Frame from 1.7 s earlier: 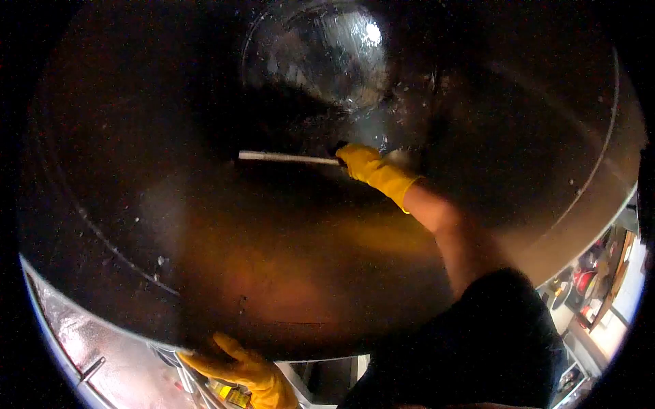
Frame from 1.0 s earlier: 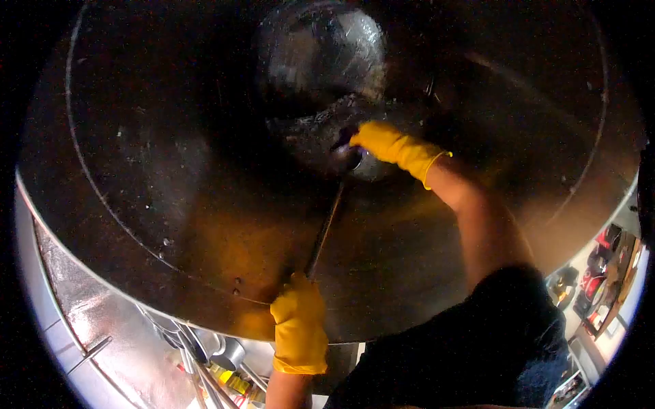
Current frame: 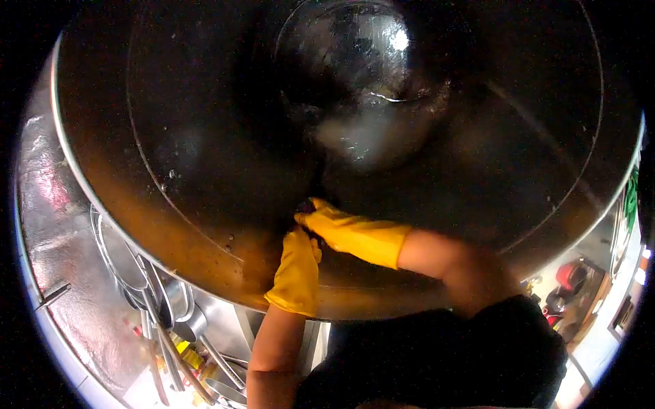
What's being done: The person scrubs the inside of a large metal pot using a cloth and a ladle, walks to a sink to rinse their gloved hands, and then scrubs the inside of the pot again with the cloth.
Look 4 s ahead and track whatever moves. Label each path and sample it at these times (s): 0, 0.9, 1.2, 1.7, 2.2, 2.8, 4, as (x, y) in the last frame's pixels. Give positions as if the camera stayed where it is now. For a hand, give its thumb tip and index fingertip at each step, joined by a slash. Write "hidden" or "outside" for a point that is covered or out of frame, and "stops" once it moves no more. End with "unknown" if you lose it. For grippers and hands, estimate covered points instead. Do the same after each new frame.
long metal ladle: (315, 189) (336, 207) (331, 260) (324, 271) (337, 232) (326, 305) (141, 315)
purple cleaning cloth: (305, 209) (365, 143) (342, 160) (337, 152) (373, 162) (414, 161) (375, 249)
left hand: (310, 223)/(317, 223) (354, 243)/(354, 248) (337, 316)/(342, 317) (323, 344)/(321, 341) (303, 317)/(290, 297) (290, 344)/(286, 328) (182, 343)/(164, 335)
right hand: (297, 215)/(304, 202) (366, 152)/(370, 140) (355, 176)/(346, 168) (335, 142)/(333, 124) (379, 137)/(375, 139) (413, 165)/(418, 152) (378, 265)/(378, 246)

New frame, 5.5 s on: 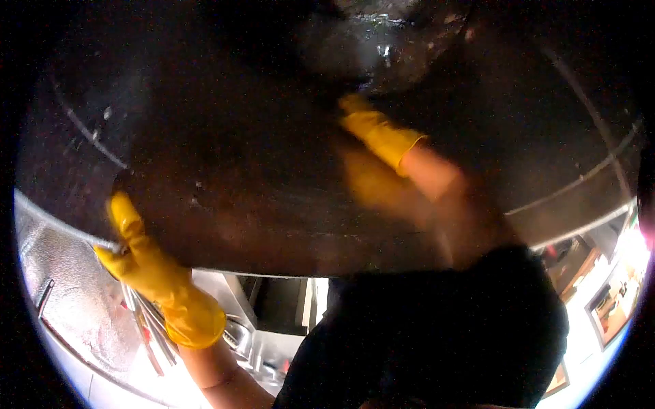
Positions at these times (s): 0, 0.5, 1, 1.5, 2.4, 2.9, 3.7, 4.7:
purple cleaning cloth: (346, 97) (248, 158) (336, 197) (275, 135) (223, 132) (445, 160) (362, 156) outside
large metal pot: (338, 82) (365, 59) (367, 53) (367, 63) (367, 72) (369, 68) (372, 41) outside
left hand: (124, 207)/(113, 199) (119, 174)/(108, 168) (111, 181)/(102, 171) (114, 173)/(108, 164) (118, 171)/(108, 163) (115, 177)/(106, 169) (114, 183)/(103, 174) (123, 179)/(114, 177)
right hand: (339, 119)/(340, 100) (262, 194)/(278, 190) (335, 209)/(337, 181) (282, 173)/(277, 153) (194, 167)/(197, 141) (445, 200)/(446, 196) (403, 163)/(405, 156) outside

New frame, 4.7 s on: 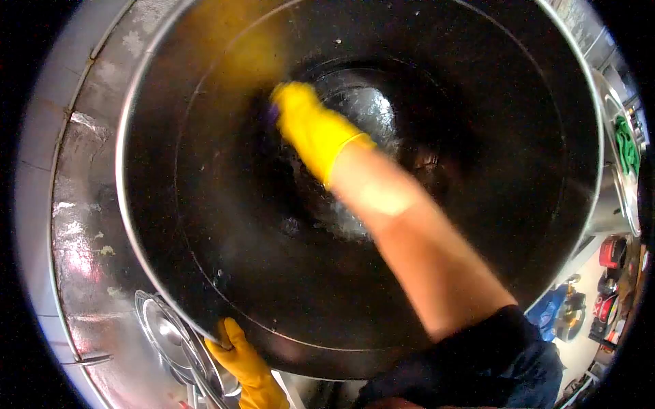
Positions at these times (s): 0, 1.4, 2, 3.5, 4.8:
purple cleaning cloth: (273, 110) (393, 224) (448, 80) (400, 212) (331, 53)
large metal pot: (358, 169) (365, 185) (362, 237) (353, 202) (362, 186)
right hand: (286, 121)/(285, 110) (391, 242)/(388, 236) (464, 81)/(466, 74) (416, 209)/(412, 200) (288, 107)/(293, 98)

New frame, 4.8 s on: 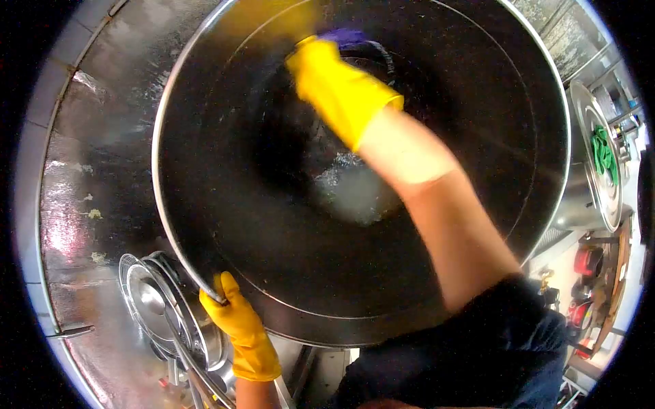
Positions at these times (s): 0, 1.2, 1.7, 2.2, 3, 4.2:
purple cleaning cloth: (341, 40) (439, 155) (404, 265) hidden hidden hidden
large metal pot: (358, 153) (381, 183) (405, 194) outside hidden hidden
left hand: (227, 279)/(212, 276) (227, 278)/(211, 273) (235, 288)/(223, 280) outside outside outside
right hand: (298, 81)/(301, 74) (429, 155)/(431, 148) (413, 276)/(407, 270) outside outside unknown

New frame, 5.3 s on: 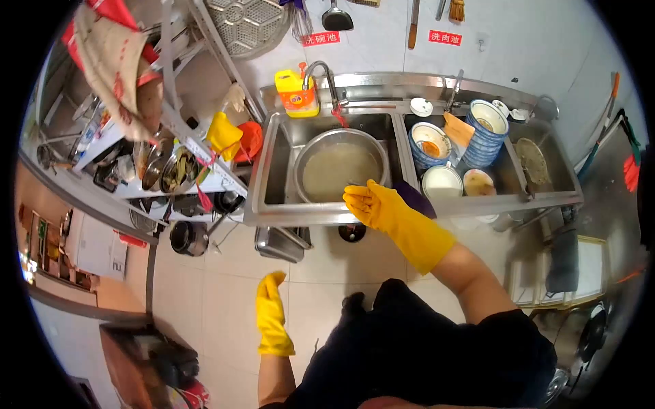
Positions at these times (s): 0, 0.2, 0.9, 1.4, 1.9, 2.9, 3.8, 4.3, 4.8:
left hand: (271, 280)/(280, 278) (278, 183)/(286, 185) (285, 53)/(289, 56) (307, 59)/(308, 71) (307, 61)/(309, 74) (308, 61)/(308, 74) (309, 66)/(307, 62) (341, 58)/(347, 55) (509, 300)/(508, 297)
right hand: (373, 180)/(351, 191) (351, 130)/(332, 138) (305, 66)/(297, 68) (299, 63)/(295, 63) (302, 70)/(293, 70) (303, 68)/(293, 67) (332, 88)/(315, 88) (453, 192)/(439, 175) outside

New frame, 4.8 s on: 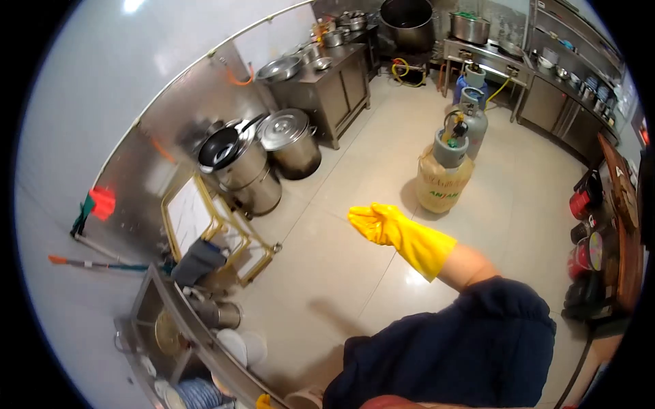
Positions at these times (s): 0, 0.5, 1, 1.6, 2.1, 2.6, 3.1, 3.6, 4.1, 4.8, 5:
purple cleaning cloth: hidden hidden hidden hidden hidden hidden hidden hidden (406, 45) (392, 39) (419, 41)
left hand: (248, 362)/(249, 356) (268, 168)/(272, 169) (321, 98)/(324, 105) (373, 39)/(375, 42) (378, 23)/(380, 27) (378, 19)/(380, 21) (383, 9)/(380, 9) (378, 10)/(375, 11) (367, 15)/(364, 15) (377, 11)/(374, 11) (378, 11)/(375, 12)
right hand: (371, 202)/(353, 211) (438, 123)/(427, 118) (442, 75)/(436, 72) (440, 48)/(435, 44) (430, 22)/(427, 22) (415, 14)/(413, 15) (412, 23)/(410, 25) (403, 43)/(406, 46) (396, 44)/(398, 46) (392, 39)/(394, 41) (416, 42)/(418, 42)

